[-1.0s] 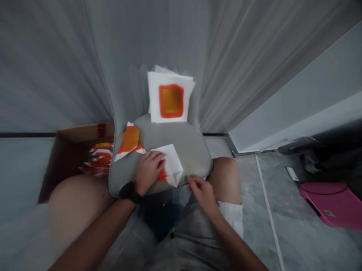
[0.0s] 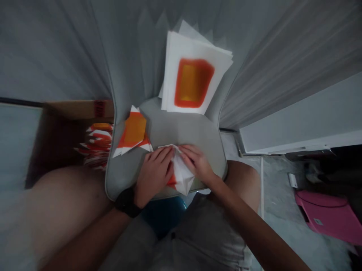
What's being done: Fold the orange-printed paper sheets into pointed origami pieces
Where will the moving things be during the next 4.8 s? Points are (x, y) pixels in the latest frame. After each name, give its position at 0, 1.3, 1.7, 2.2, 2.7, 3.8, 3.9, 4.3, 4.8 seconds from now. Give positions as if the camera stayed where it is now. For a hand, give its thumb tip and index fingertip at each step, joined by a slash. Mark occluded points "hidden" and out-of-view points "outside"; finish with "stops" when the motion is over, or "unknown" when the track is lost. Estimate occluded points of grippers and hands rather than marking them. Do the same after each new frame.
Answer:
left hand: (172, 162)/(178, 149) (176, 162)/(179, 148) (176, 162)/(181, 147) (176, 162)/(180, 147) (176, 162)/(180, 147) (165, 157)/(161, 155) (166, 157)/(159, 156) (163, 156)/(157, 155) (166, 156)/(167, 152)
right hand: (181, 154)/(175, 149) (184, 157)/(176, 153) (184, 158)/(177, 155) (183, 159)/(175, 154) (184, 156)/(176, 151) (186, 155)/(186, 152) (181, 152)/(182, 152) (176, 155)/(173, 154) (178, 156)/(173, 154)

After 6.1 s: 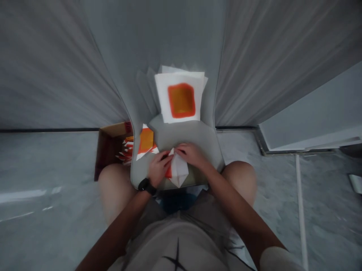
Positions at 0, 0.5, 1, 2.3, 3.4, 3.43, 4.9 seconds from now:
orange and white folded paper: (177, 168) (177, 168) (177, 163) (182, 160) stops
left hand: (169, 159)/(173, 156) (172, 159)/(175, 157) (176, 145)/(173, 150) (182, 146)/(182, 148) (182, 145)/(181, 151) stops
right hand: (175, 150)/(173, 151) (173, 153)/(172, 150) (178, 149)/(180, 147) (180, 144)/(181, 146) stops

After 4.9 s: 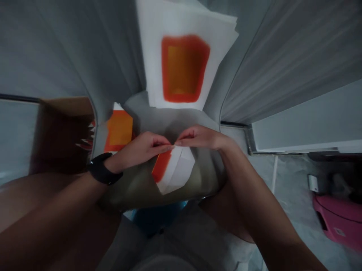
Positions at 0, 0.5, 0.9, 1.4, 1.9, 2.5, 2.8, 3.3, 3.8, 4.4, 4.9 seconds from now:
orange and white folded paper: (173, 168) (177, 172) (178, 161) (161, 182) (160, 178) (157, 180) (159, 186) (157, 193) (157, 185) stops
left hand: (174, 147)/(173, 152) (177, 152)/(176, 154) (170, 149)/(167, 149) (146, 191)/(139, 188) (141, 190)/(143, 180) (143, 209)/(146, 186) (144, 212)/(148, 192) (136, 211)/(145, 201) (135, 196)/(138, 189) (134, 192)/(133, 191) (136, 191)/(131, 193)
right hand: (175, 143)/(175, 147) (180, 148)/(179, 152) (195, 123)/(189, 122) (184, 195)/(180, 189) (180, 187)/(177, 175) (174, 192)/(171, 177) (172, 206)/(172, 185) (175, 204)/(170, 194) (176, 185)/(176, 181) (178, 183)/(182, 184) (178, 184)/(182, 186)

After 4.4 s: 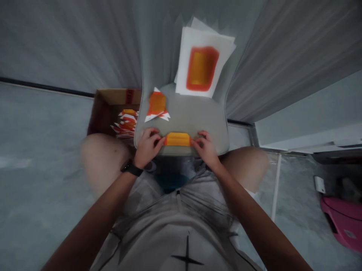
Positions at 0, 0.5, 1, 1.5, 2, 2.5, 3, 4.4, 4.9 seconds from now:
orange and white folded paper: (178, 139) (178, 139) (178, 140) (179, 143) (181, 139) (184, 141) (185, 142) (193, 143) (198, 143)
left hand: (164, 138)/(162, 141) (165, 139)/(160, 142) (165, 141)/(167, 138) (167, 146)/(174, 141) (182, 146)/(184, 150) (185, 146)/(186, 150) (187, 149)/(188, 150) (188, 162)/(188, 159) (186, 157)/(185, 155)
right hand: (192, 140)/(194, 144) (192, 141)/(194, 145) (192, 141)/(195, 143) (186, 146)/(187, 151) (186, 152)/(186, 154) (186, 155)/(184, 156) (192, 150)/(191, 150) (196, 150)/(195, 154) (196, 151)/(198, 155)

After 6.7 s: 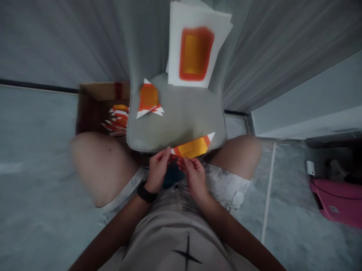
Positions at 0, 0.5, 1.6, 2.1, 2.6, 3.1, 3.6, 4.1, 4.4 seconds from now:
orange and white folded paper: (193, 148) (188, 152) (181, 161) (178, 163) (175, 163) (176, 166) (184, 160) (188, 157) (193, 157)
left hand: (171, 147)/(174, 154) (176, 154)/(175, 153) (185, 153)/(185, 154) (185, 151)/(183, 149) (183, 144)/(183, 148) (184, 149)/(182, 150) (183, 159)/(183, 157) (182, 162)/(182, 163) (186, 166)/(185, 167)
right hand: (185, 156)/(186, 159) (186, 155)/(186, 159) (189, 152)/(189, 152) (188, 152)/(187, 150) (185, 155)/(182, 156) (187, 154)/(185, 158) (194, 151)/(192, 154) (200, 146)/(197, 150) (205, 146)/(202, 151)

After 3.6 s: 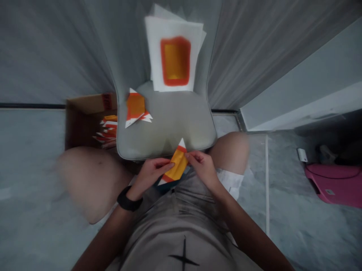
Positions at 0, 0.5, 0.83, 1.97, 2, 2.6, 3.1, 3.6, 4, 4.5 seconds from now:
orange and white folded paper: (176, 164) (180, 161) (185, 160) (187, 149) (185, 147) (153, 136) (152, 137) (157, 136) (167, 138) (179, 150)
left hand: (174, 164)/(175, 161) (174, 167)/(175, 167) (178, 170)/(179, 171) (181, 143)/(183, 155) (181, 142)/(182, 153) (156, 142)/(159, 148) (162, 147)/(161, 163) (142, 123)/(147, 129) (146, 134)/(148, 140) (158, 157)/(160, 164)
right hand: (185, 154)/(183, 158) (189, 149)/(188, 153) (195, 148)/(193, 153) (202, 156)/(195, 153) (202, 155)/(195, 152) (163, 152)/(164, 160) (160, 150)/(162, 162) (167, 146)/(167, 159) (184, 141)/(185, 153) (182, 143)/(179, 153)

